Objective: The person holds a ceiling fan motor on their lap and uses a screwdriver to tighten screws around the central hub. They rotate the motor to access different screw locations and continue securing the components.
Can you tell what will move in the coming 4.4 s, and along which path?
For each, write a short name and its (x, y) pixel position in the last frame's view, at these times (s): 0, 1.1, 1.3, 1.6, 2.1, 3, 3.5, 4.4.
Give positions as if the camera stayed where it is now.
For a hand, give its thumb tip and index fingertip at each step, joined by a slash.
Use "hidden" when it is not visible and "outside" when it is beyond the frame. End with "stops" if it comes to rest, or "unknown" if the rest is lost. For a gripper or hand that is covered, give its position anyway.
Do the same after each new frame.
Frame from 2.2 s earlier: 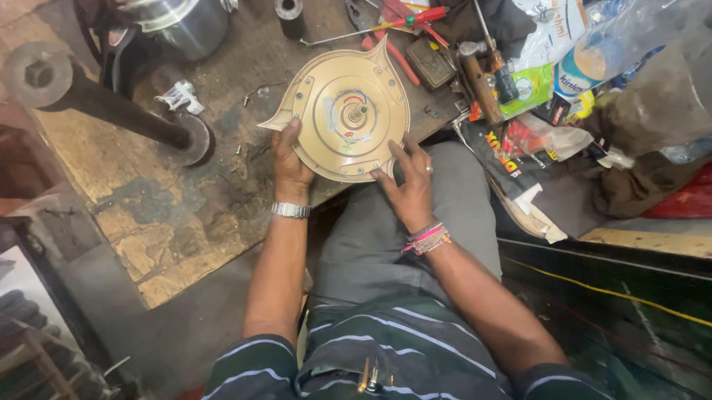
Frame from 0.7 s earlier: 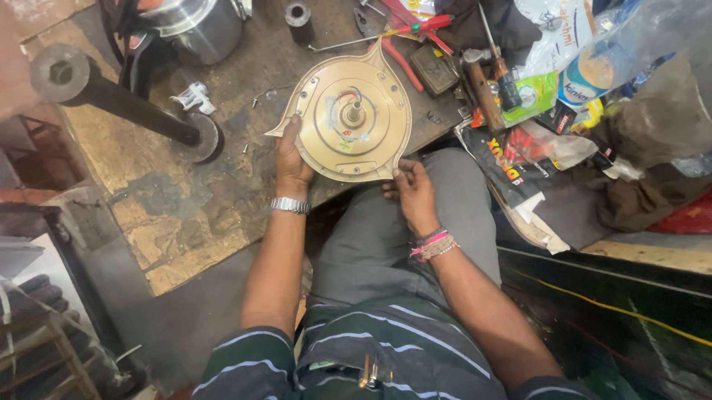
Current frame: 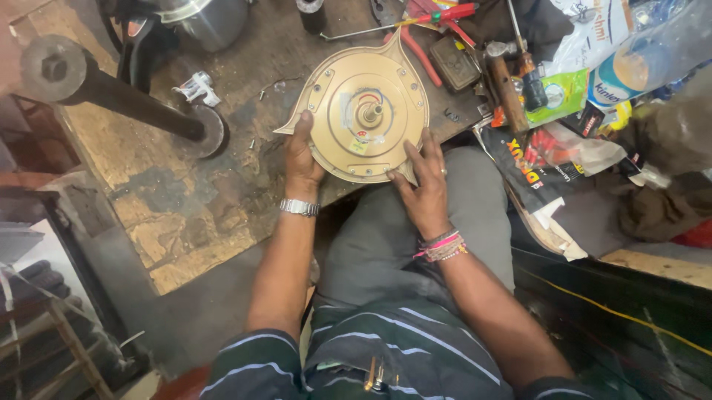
right hand: (390, 173)/(406, 140) (394, 166)/(408, 136) (397, 164)/(409, 133) (396, 164)/(408, 133) (399, 159)/(407, 129) (397, 159)/(408, 127) (402, 156)/(413, 124) (398, 174)/(416, 137)

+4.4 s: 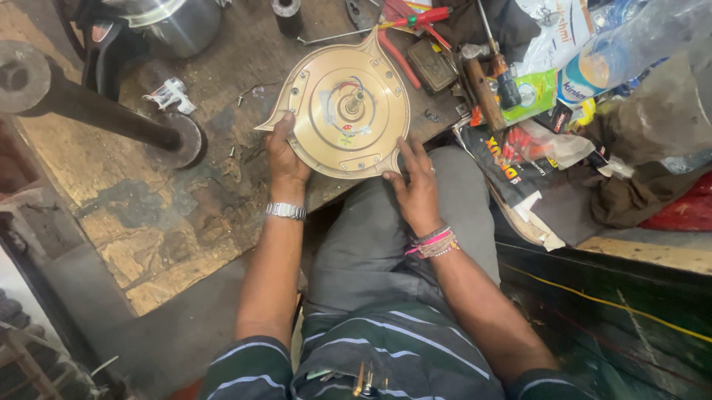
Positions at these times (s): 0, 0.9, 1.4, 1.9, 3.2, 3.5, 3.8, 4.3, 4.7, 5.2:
left hand: (289, 115)/(295, 99) (291, 121)/(290, 96) (293, 122)/(291, 91) (293, 127)/(301, 100) (290, 118)/(301, 96) (291, 119)/(302, 95) (271, 119)/(294, 94) (280, 118)/(297, 95) (274, 132)/(294, 108) (295, 137)/(292, 121)
right hand: (385, 174)/(402, 137) (398, 166)/(402, 155) (396, 161)/(404, 139) (381, 166)/(397, 134) (393, 178)/(398, 161) (399, 174)/(400, 159) (400, 174)/(403, 161) (387, 178)/(381, 146) (380, 179)/(378, 150) (384, 173)/(382, 152)

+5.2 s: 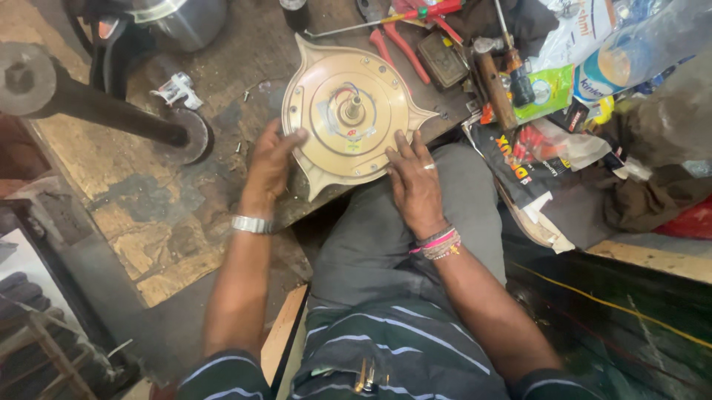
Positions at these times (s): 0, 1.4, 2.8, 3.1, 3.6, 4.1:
left hand: (302, 132)/(300, 115) (303, 134)/(293, 115) (313, 152)/(281, 126) (318, 158)/(290, 125) (313, 153)/(289, 127) (313, 152)/(290, 121)
right hand: (390, 170)/(389, 149) (398, 181)/(384, 155) (405, 179)/(392, 155) (410, 172)/(396, 149) (410, 172)/(394, 147) (399, 184)/(386, 153)

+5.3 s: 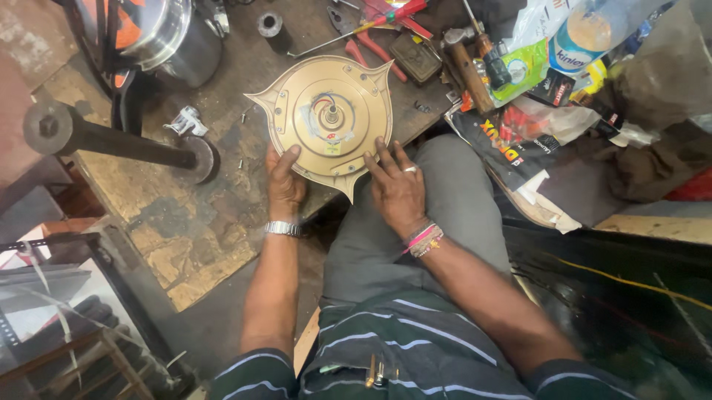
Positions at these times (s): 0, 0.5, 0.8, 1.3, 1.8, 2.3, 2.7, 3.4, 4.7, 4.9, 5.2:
left hand: (296, 148)/(289, 124) (295, 146)/(286, 125) (293, 151)/(283, 123) (290, 148)/(278, 123) (291, 146)/(278, 123) (292, 145)/(281, 122) (299, 138)/(288, 121) (300, 132)/(293, 105) (296, 130)/(299, 108) (300, 131)/(298, 108) (304, 132)/(298, 109)
right hand: (378, 183)/(366, 153) (378, 183)/(365, 154) (380, 183)/(365, 154) (381, 186)/(363, 156) (381, 183)/(363, 156) (387, 173)/(370, 151) (386, 168)/(375, 144) (380, 164)/(375, 140) stops

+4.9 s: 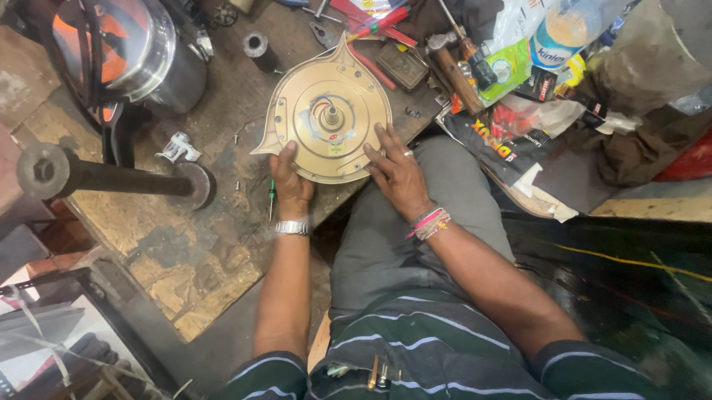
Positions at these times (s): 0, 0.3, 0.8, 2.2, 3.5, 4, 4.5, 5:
beige ceiling fan motor: (329, 120) (329, 119) (329, 120) (329, 125) (322, 130) (322, 131) (322, 129) (320, 135)
left hand: (292, 143)/(288, 122) (297, 144)/(289, 123) (299, 149)/(292, 125) (290, 148)/(290, 130) (280, 153)/(284, 135) (284, 156)/(284, 138) (283, 154)/(285, 134) (292, 169)/(288, 151)
right hand: (369, 169)/(365, 147) (369, 167)/(364, 145) (373, 165)/(366, 142) (381, 174)/(393, 161) (367, 176)/(361, 158) (360, 178)/(356, 165) (359, 178)/(355, 166) (364, 175)/(360, 163)

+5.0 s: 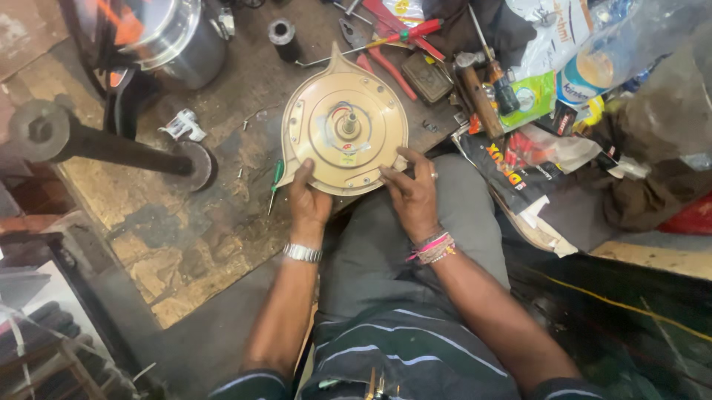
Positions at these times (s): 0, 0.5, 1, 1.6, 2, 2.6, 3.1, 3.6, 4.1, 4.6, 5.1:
left hand: (311, 162)/(308, 142) (322, 169)/(314, 147) (329, 174)/(319, 150) (328, 170)/(317, 147) (327, 171)/(318, 149) (325, 171)/(317, 149) (293, 158)/(298, 157) (323, 172)/(320, 155) (323, 177)/(316, 159) (329, 184)/(309, 154) (327, 183)/(301, 163)

